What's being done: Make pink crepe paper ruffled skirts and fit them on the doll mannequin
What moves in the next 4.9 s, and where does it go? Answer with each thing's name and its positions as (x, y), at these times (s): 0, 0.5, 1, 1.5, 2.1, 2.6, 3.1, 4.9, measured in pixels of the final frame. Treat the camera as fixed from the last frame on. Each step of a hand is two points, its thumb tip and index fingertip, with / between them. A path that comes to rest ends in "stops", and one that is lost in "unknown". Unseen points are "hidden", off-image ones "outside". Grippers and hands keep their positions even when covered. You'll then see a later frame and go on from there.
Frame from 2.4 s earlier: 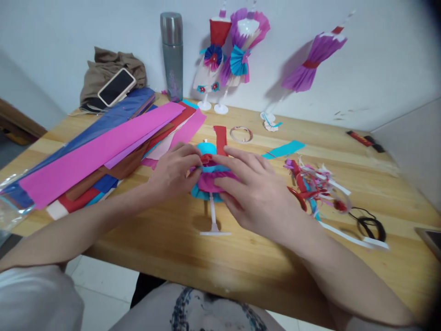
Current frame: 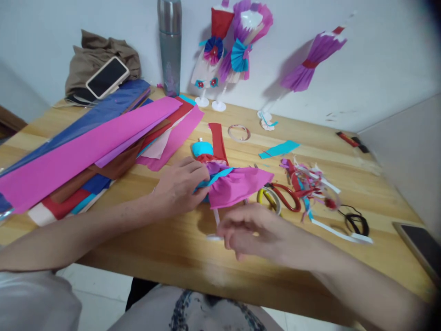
left hand: (209, 183)/(206, 187) (211, 183)/(207, 189) (208, 181)/(206, 186) (207, 180)/(205, 185) (208, 184)/(206, 185) (207, 173)/(203, 179) (208, 176)/(204, 182) (214, 198)/(211, 192)
right hand: (222, 245)/(232, 254) (213, 196)/(217, 199) (221, 199)/(224, 202) unknown

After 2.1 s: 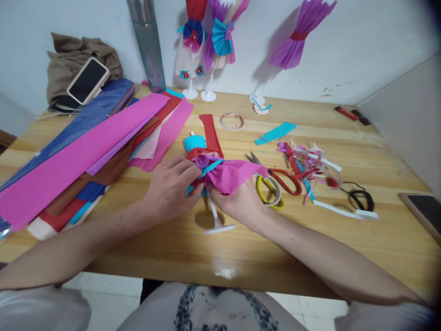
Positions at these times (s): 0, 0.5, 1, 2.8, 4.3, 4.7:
doll mannequin in tiered pink, blue and red paper dress: (208, 173) (207, 173) (209, 172) (209, 178) (215, 198) (214, 197)
left hand: (201, 179)/(200, 181) (198, 168)/(196, 175) (200, 172)/(197, 179) (207, 194)/(203, 187) (193, 210)/(206, 197) (202, 209)/(210, 209)
right hand: (214, 184)/(215, 187) (203, 184)/(211, 192) (202, 181)/(205, 185) (197, 197)/(187, 194) (245, 254)/(239, 260) (229, 210)/(217, 205)

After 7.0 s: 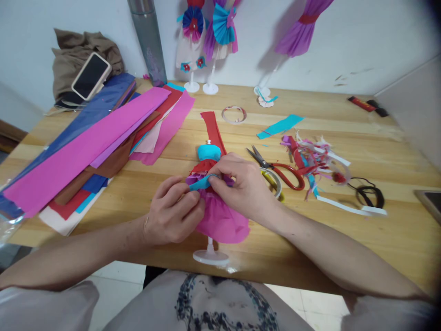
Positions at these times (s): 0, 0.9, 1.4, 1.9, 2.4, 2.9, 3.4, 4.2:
left hand: (199, 202)/(202, 206) (200, 202)/(203, 206) (200, 202)/(202, 207) (202, 201)/(202, 208) (204, 201)/(210, 202) (203, 197)/(208, 196) (199, 199)/(205, 201) (198, 193)/(198, 202)
right hand: (214, 176)/(209, 185) (208, 177)/(203, 185) (208, 176)/(205, 185) (209, 175)/(206, 184) (208, 179)/(204, 184) (217, 177)/(215, 184) (220, 185)/(212, 188) (220, 190)/(212, 198)

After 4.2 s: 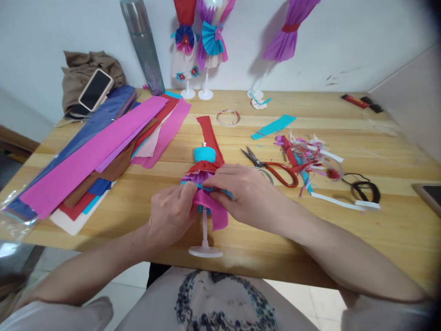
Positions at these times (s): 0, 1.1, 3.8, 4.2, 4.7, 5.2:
doll mannequin in tiered pink, blue and red paper dress: (205, 188) (208, 187) (208, 169) stops
left hand: (193, 192)/(193, 200) (200, 200)/(207, 199) (194, 176)/(204, 165) (202, 176)/(209, 173) (203, 173)/(208, 176) (201, 172)/(205, 178)
right hand: (212, 189)/(206, 197) (226, 176)/(220, 189) unknown

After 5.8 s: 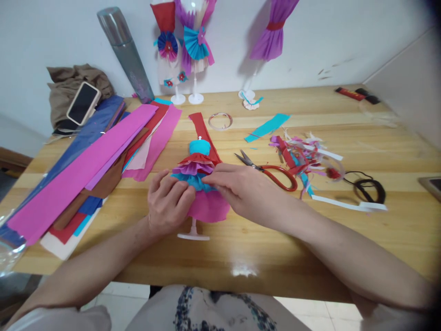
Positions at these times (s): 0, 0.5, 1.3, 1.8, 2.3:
doll mannequin in tiered pink, blue and red paper dress: (198, 182) (199, 182) (198, 182) (190, 173) (190, 174)
left hand: (189, 187)/(194, 193) (187, 208)/(191, 194) (198, 235)/(207, 222) (192, 222)/(199, 211) (198, 233)/(200, 213)
right hand: (215, 185)/(202, 193) (222, 178)/(209, 187) (220, 182)/(215, 188) (217, 173)/(205, 165) (217, 178)/(211, 180)

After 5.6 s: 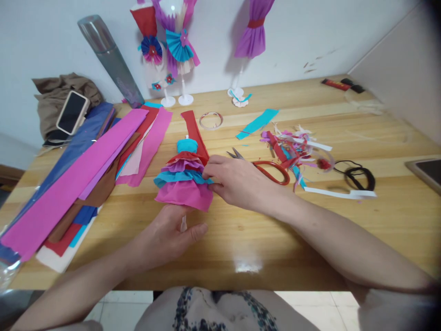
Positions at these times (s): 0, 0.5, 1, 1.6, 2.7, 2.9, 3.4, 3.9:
doll mannequin in tiered pink, blue and red paper dress: (185, 178) (184, 179) (185, 179) (184, 180) (185, 181) (184, 181) (185, 179) (184, 193)
right hand: (213, 183)/(206, 185) (212, 180)/(209, 187) (213, 182)/(205, 187) (206, 189)/(207, 194) (200, 248)/(188, 246) (190, 238)/(172, 226) (182, 234)/(181, 235) (191, 268)/(188, 259)

